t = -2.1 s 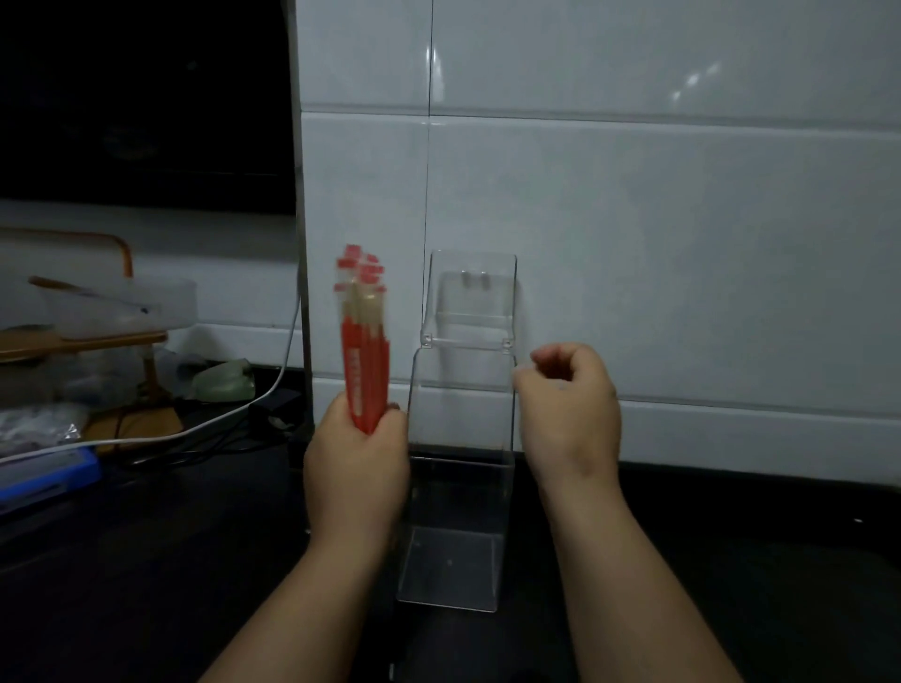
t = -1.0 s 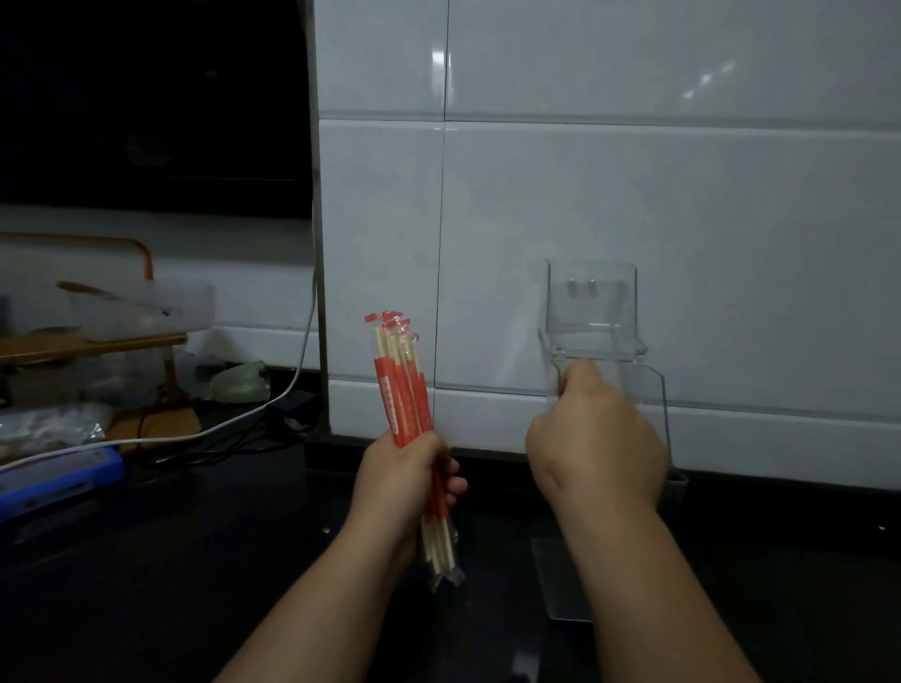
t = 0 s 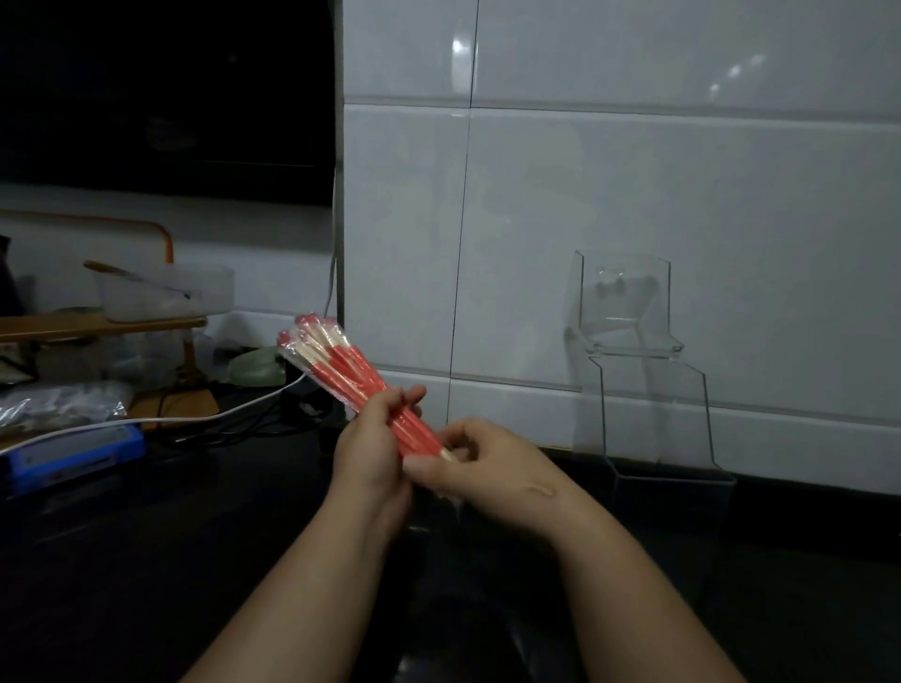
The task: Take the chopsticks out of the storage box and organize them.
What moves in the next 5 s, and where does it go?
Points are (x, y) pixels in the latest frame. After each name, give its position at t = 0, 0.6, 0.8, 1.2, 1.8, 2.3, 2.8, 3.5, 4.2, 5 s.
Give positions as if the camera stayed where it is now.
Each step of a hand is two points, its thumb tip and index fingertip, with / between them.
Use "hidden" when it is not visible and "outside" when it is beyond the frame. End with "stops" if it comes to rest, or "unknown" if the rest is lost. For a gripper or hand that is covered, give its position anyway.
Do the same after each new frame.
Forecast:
large bundle of red-wrapped chopsticks: (387, 411) (408, 435) (415, 459) (434, 518) (428, 522) (391, 448) (406, 444) (376, 491) (291, 537) (291, 537)
small bunch of wooden chopsticks: hidden hidden hidden hidden hidden (508, 445) (491, 453) (489, 478) (474, 495) (484, 483)
left hand: (404, 389)/(431, 390) (423, 403)/(420, 393) (416, 415)/(423, 404) (438, 472)/(446, 466) (440, 471)/(444, 453) (395, 387)/(400, 389) (421, 423)/(423, 400) (375, 486)/(374, 447) (442, 427)/(457, 440) (428, 382)/(435, 426)
right hand: (397, 457)/(423, 440) (431, 513)/(445, 508) (425, 457)/(431, 486) (439, 496)/(445, 510) (446, 501)/(439, 510) (483, 390)/(485, 423) (459, 430)/(458, 448) (467, 451)/(459, 458) (441, 466)/(425, 485) (450, 453)/(440, 462)

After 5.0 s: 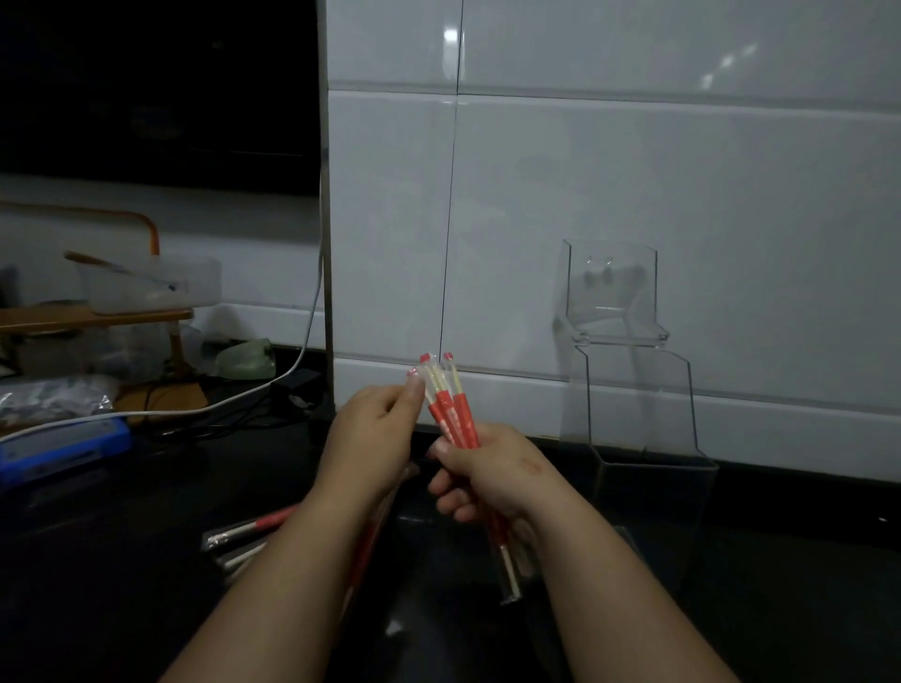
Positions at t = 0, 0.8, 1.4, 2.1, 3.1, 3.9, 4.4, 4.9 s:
small bunch of wooden chopsticks: (472, 472) (394, 438) (398, 437) (413, 433) (466, 428) (643, 372) (510, 441) (475, 478)
bunch of red plastic chopstick wrappers: hidden hidden hidden hidden hidden (408, 417) (363, 422) (384, 414)
left hand: (415, 372)/(423, 416) (340, 380)/(352, 388) (371, 383)/(370, 397) (434, 394)/(433, 417) (465, 451)/(456, 457) (418, 420)/(421, 433) (363, 376)/(372, 394) (380, 368)/(408, 380)
right hand: (437, 442)/(428, 452) (438, 385)/(435, 436) (478, 381)/(461, 389) (497, 366)/(473, 379) (570, 335)/(514, 350) (703, 328)/(637, 337) (460, 363)/(471, 403) (402, 473)/(409, 476)

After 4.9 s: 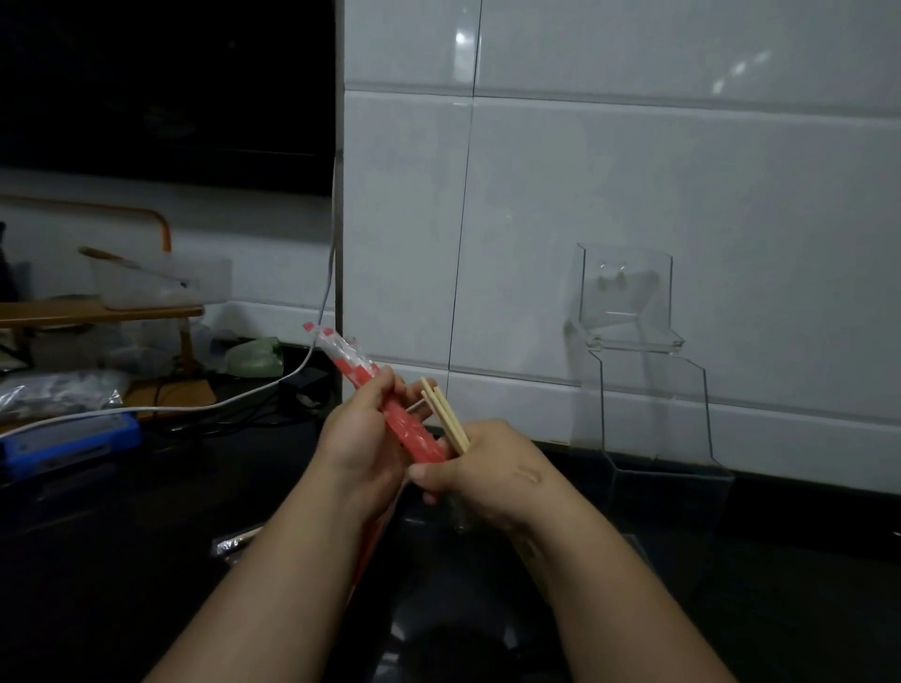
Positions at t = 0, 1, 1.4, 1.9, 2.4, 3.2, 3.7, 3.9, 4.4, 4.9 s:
small bunch of wooden chopsticks: (486, 482) (492, 502) (495, 498) (497, 504) (507, 489) (547, 462) (549, 443) (550, 441) (556, 414) (550, 425)
bunch of red plastic chopstick wrappers: (394, 415) (398, 449) (405, 463) (412, 475) (447, 458) (475, 546) (488, 566) (499, 567) (499, 573) (469, 576)
left hand: (391, 369)/(418, 381) (372, 378)/(383, 379) (362, 370)/(384, 393) (371, 366)/(391, 401) (421, 370)/(454, 411) (486, 503)/(478, 494) (482, 511)/(468, 495) (470, 519)/(474, 505) (474, 486)/(511, 480) (464, 532)/(506, 543)
right hand: (412, 475)/(419, 478) (423, 505)/(430, 499) (413, 506)/(427, 508) (407, 499)/(420, 514) (449, 485)/(447, 482) (511, 406)/(503, 386) (513, 391)/(507, 379) (514, 388)/(506, 380) (542, 344)/(518, 379) (528, 359)/(517, 395)

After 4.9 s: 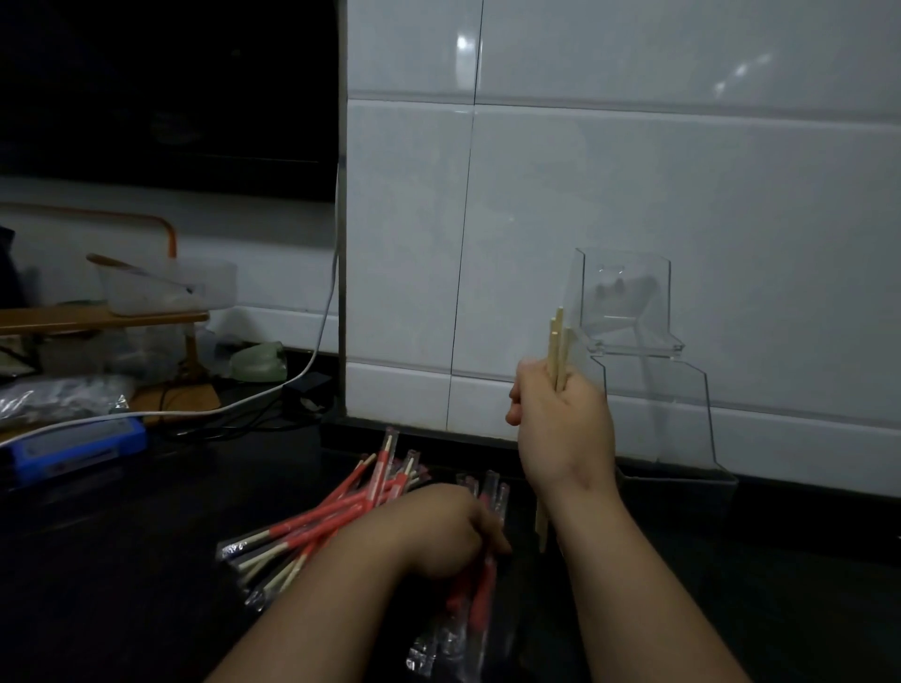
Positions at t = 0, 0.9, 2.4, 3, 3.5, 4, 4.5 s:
large bundle of red-wrapped chopsticks: (327, 521) (327, 521) (322, 514) (282, 522) stops
small bunch of wooden chopsticks: (550, 430) (518, 517) (523, 598) stops
bunch of red plastic chopstick wrappers: (472, 580) (425, 589) (415, 581) stops
small bunch of wooden chopsticks: hidden hidden hidden (324, 463) (375, 377) (374, 414) (390, 430)
left hand: (466, 536)/(508, 547) (442, 524)/(460, 527) (378, 480)/(370, 473) (350, 424)/(363, 406) (381, 365)/(383, 329) (347, 382)/(330, 365) (339, 376)/(354, 393)
right hand: (529, 365)/(519, 400) (503, 500)/(509, 482) (498, 496)/(485, 473) (487, 483)/(471, 464) (462, 452)/(449, 434) (413, 431)/(403, 460) (442, 416)/(433, 455)

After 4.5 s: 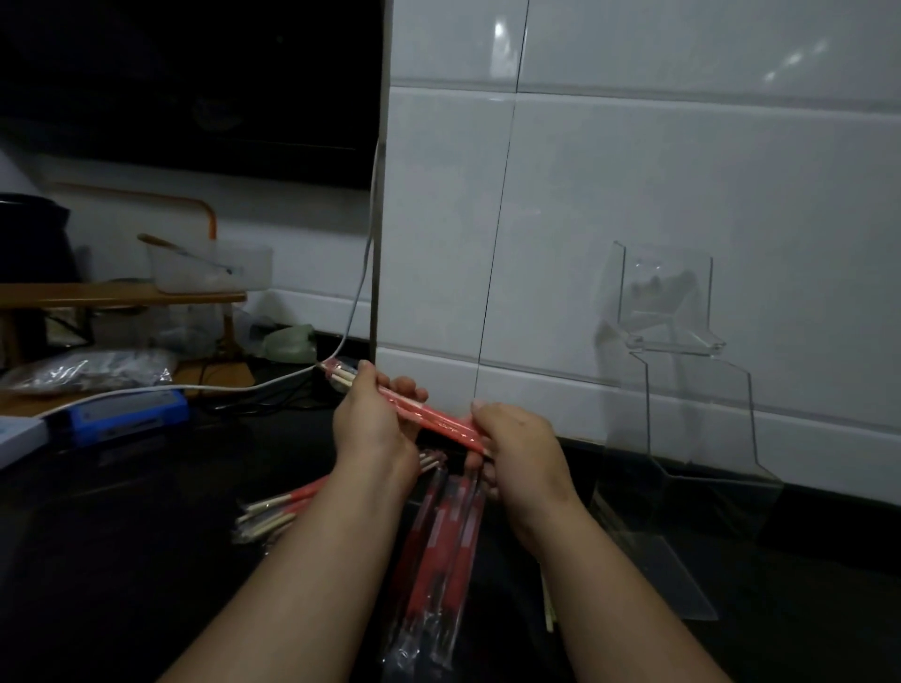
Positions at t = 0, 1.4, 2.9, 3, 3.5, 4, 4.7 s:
small bunch of wooden chopsticks: (420, 414) (455, 384) (555, 472) (554, 497) (554, 537) (545, 545) (561, 577)
bunch of red plastic chopstick wrappers: hidden hidden (420, 449) (421, 464) (441, 494) (447, 499) (451, 478)
left hand: (371, 359)/(386, 376) (474, 375)/(469, 408) (460, 442)/(442, 400) (457, 458)/(441, 396) (463, 487)/(448, 422) (459, 483)/(450, 426) (474, 475)/(481, 448)
right hand: (471, 402)/(461, 439) (537, 359)/(512, 370) (519, 403)/(509, 401) (524, 435)/(521, 423) (530, 508)/(550, 447) (533, 512)/(538, 489) (501, 455)/(480, 450)

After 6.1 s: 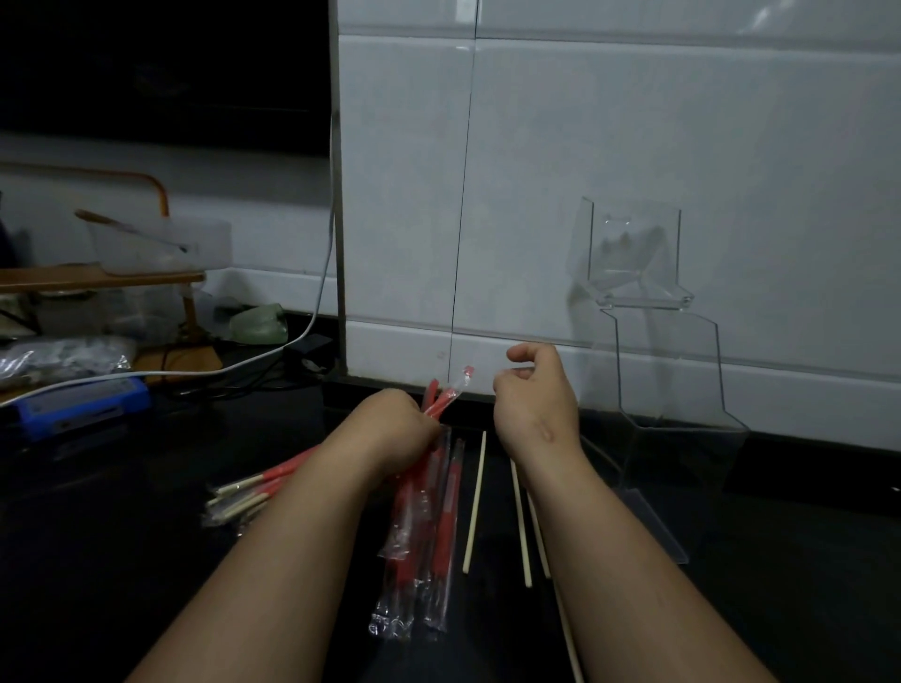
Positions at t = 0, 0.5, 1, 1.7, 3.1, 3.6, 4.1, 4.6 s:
large bundle of red-wrapped chopsticks: (286, 476) (286, 476) (286, 476) (286, 476) (306, 466) stops
bunch of red plastic chopstick wrappers: (422, 538) (422, 538) (422, 538) (405, 532) (414, 521) stops
bunch of red plastic chopstick wrappers: (420, 462) (447, 505) (447, 507) (422, 510) (446, 506) stops
left hand: (436, 428)/(432, 443) (454, 448)/(419, 458) (406, 451)/(411, 449) (437, 451)/(422, 449) (380, 452)/(368, 424) (356, 445)/(343, 427) (385, 447)/(359, 424) (375, 446)/(372, 424)
right hand: (512, 376)/(504, 349) (510, 379)/(500, 355) (473, 460)/(468, 471) (456, 453)/(445, 454) (491, 455)/(480, 458) (485, 453)/(471, 455) (479, 448)/(465, 452) (476, 450)/(458, 451)

